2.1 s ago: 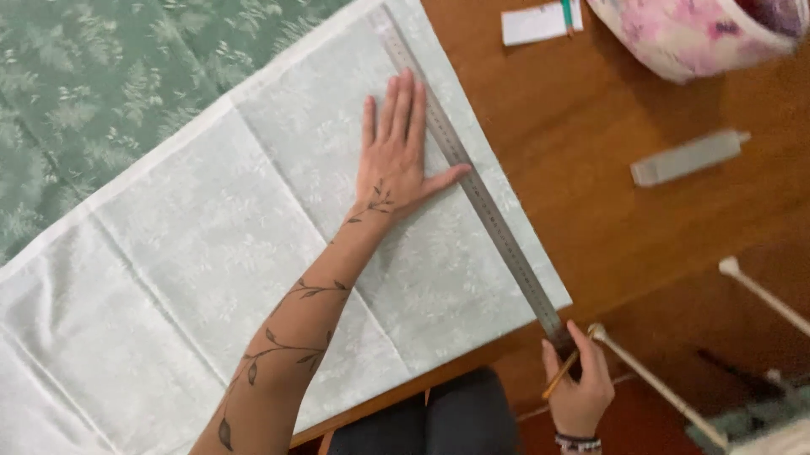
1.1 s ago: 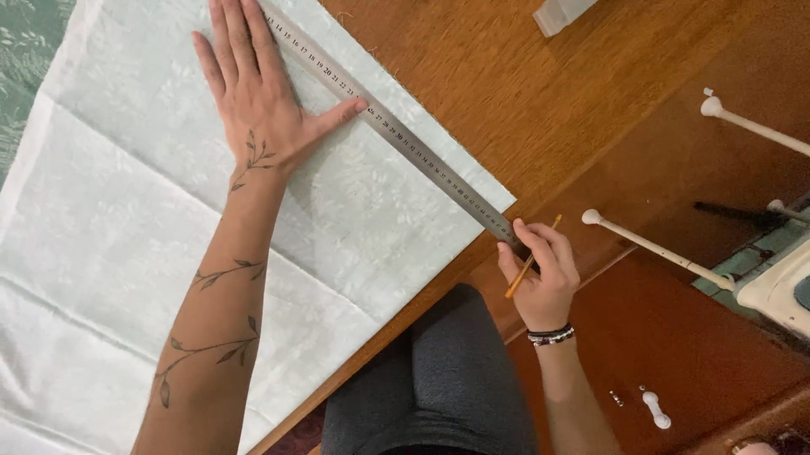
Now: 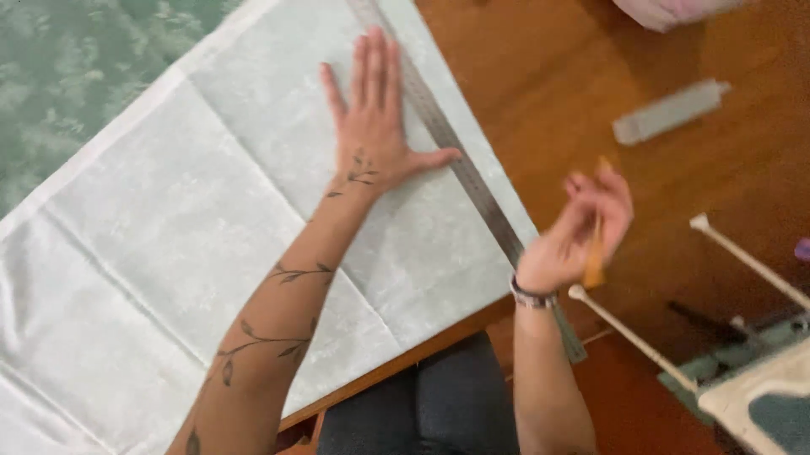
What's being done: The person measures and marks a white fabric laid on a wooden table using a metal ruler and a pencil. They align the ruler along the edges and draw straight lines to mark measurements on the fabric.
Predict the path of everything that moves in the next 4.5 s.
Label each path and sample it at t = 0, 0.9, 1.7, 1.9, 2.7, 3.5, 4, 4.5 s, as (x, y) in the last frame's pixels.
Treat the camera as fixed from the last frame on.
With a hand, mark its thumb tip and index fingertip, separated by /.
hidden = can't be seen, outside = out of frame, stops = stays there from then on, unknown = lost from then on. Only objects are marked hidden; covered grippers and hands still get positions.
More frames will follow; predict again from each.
long metal ruler: (467, 173) (410, 126) (418, 118) (429, 133) (479, 187) (451, 163) (209, 373) (475, 288)
orange pencil: (597, 227) outside outside (476, 96) (608, 301) (525, 383) (446, 413) (655, 234)
left hand: (466, 153)/(391, 43) (438, 149)/(385, 50) (446, 154)/(379, 37) (449, 149)/(382, 42) (468, 150)/(400, 52) (447, 329)/(416, 258) (159, 395)/(194, 371) (314, 363)/(331, 354)
right hand: (590, 196)/(585, 195) outside outside (459, 58)/(482, 64) (569, 275)/(594, 264) (517, 345)/(528, 334) (405, 377)/(403, 355) (607, 234)/(602, 215)

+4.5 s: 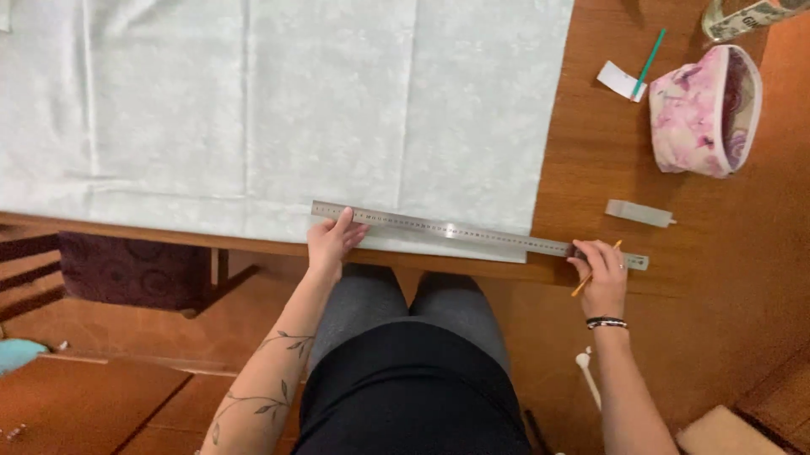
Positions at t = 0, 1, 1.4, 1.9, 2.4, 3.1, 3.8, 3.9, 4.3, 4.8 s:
long metal ruler: (480, 235) (481, 242) (487, 246) (463, 230) (346, 187) (308, 152) (306, 111) (309, 101) (317, 96) (315, 100)
orange pencil: (596, 269) (592, 261) (595, 261) (575, 279) (372, 317) (292, 282) (462, 122) (490, 96) outside outside
left hand: (348, 208)/(346, 220) (353, 231)/(352, 240) (358, 235)/(361, 242) (336, 186)/(346, 194) (319, 67)/(306, 47) (323, 71)/(320, 17) (309, 111)/(322, 7) (311, 104)/(321, 1) stops
right hand: (570, 257)/(576, 242) (562, 255)/(570, 241) (567, 256)/(573, 243) (555, 271)/(563, 258) (362, 297)/(376, 279) (291, 257)/(311, 244) (534, 2)/outside outside outside outside

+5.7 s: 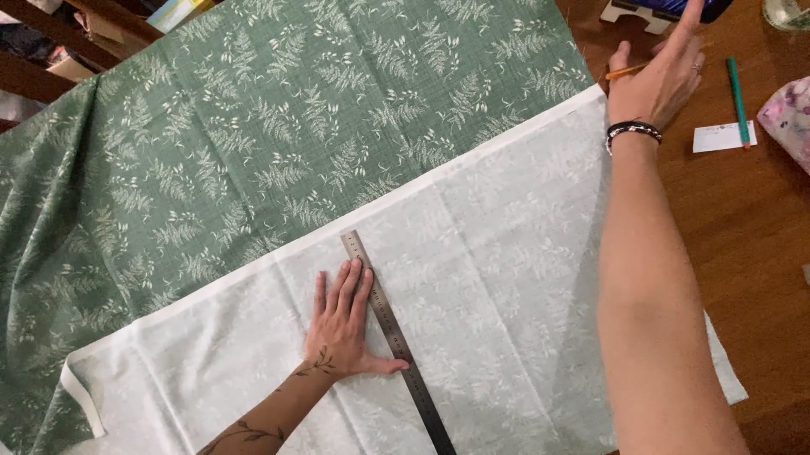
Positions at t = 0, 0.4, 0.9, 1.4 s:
orange pencil: (656, 63) (656, 62) (662, 61) (539, 379)
right hand: (631, 44)/outside (630, 45)/outside (631, 41)/(714, 6) (540, 388)/(550, 337)

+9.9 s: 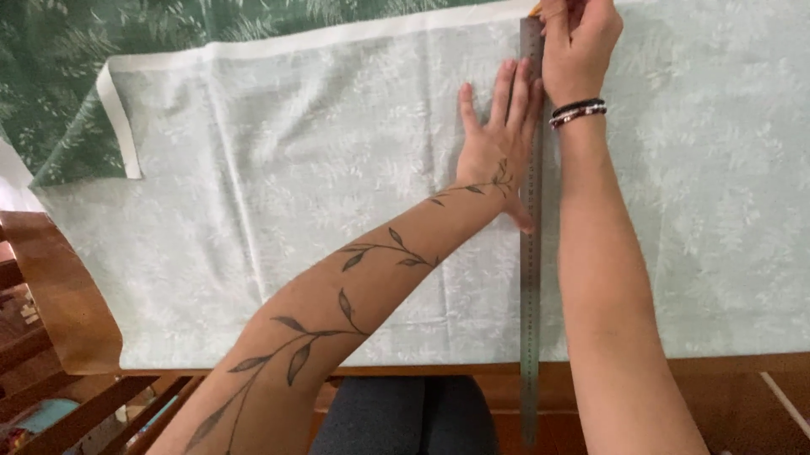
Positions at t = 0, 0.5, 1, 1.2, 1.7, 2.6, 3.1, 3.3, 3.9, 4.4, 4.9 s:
long metal ruler: (530, 240) (527, 238) (528, 238) (530, 238) (534, 253) (721, 204) (784, 5) outside outside outside outside
orange pencil: (538, 9) hidden hidden hidden (576, 422) outside outside outside outside outside outside
left hand: (528, 230)/(541, 81) (523, 231)/(537, 82) (527, 232)/(539, 81) (529, 232)/(542, 81) (533, 235)/(548, 83) (538, 136)/(551, 108) (621, 60)/(612, 16) (648, 30)/outside (620, 63)/(580, 19) (629, 73)/(598, 21) (626, 72)/(609, 20)
right hand: outside/(549, 0) (561, 6)/(569, 32) outside/(560, 31) outside (585, 380)/(576, 378) outside outside outside outside outside outside

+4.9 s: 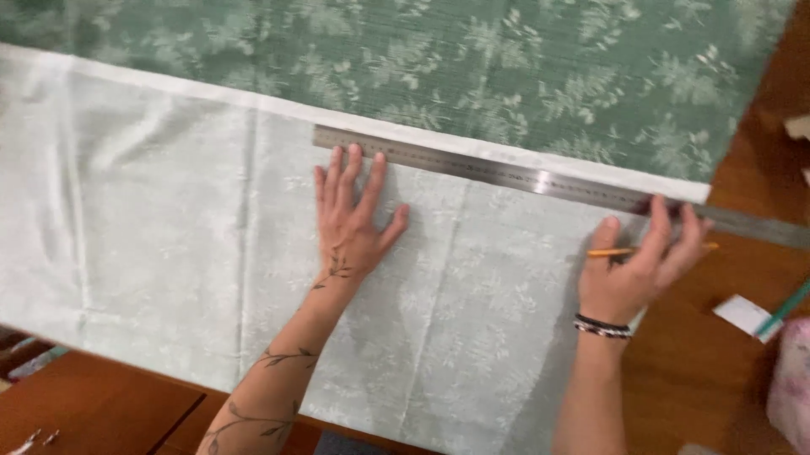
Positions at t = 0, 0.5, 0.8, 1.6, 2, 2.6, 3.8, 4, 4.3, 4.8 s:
long metal ruler: (563, 187) (568, 186) (591, 189) (574, 186) (585, 188) (585, 187) (584, 188) (584, 188) stops
orange pencil: (649, 250) (622, 253) (632, 250) (646, 249) (616, 254) (620, 247) (619, 248) (620, 247) (619, 249) (627, 250)
left hand: (405, 201)/(382, 157) (403, 201)/(392, 158) (417, 222)/(394, 161) (422, 233)/(402, 167) (422, 231)/(395, 160) (425, 227)/(403, 159) (422, 223)/(403, 159) (422, 222)/(403, 158) (427, 225)/(405, 157) (449, 229)/(419, 158)
right hand: (617, 219)/(655, 199) (606, 224)/(614, 210) (612, 223)/(626, 211) (623, 223)/(638, 213) (588, 224)/(607, 208) (592, 222)/(610, 203) (593, 222)/(610, 200) (593, 221)/(611, 200) (594, 222)/(611, 202) (604, 225)/(618, 202)

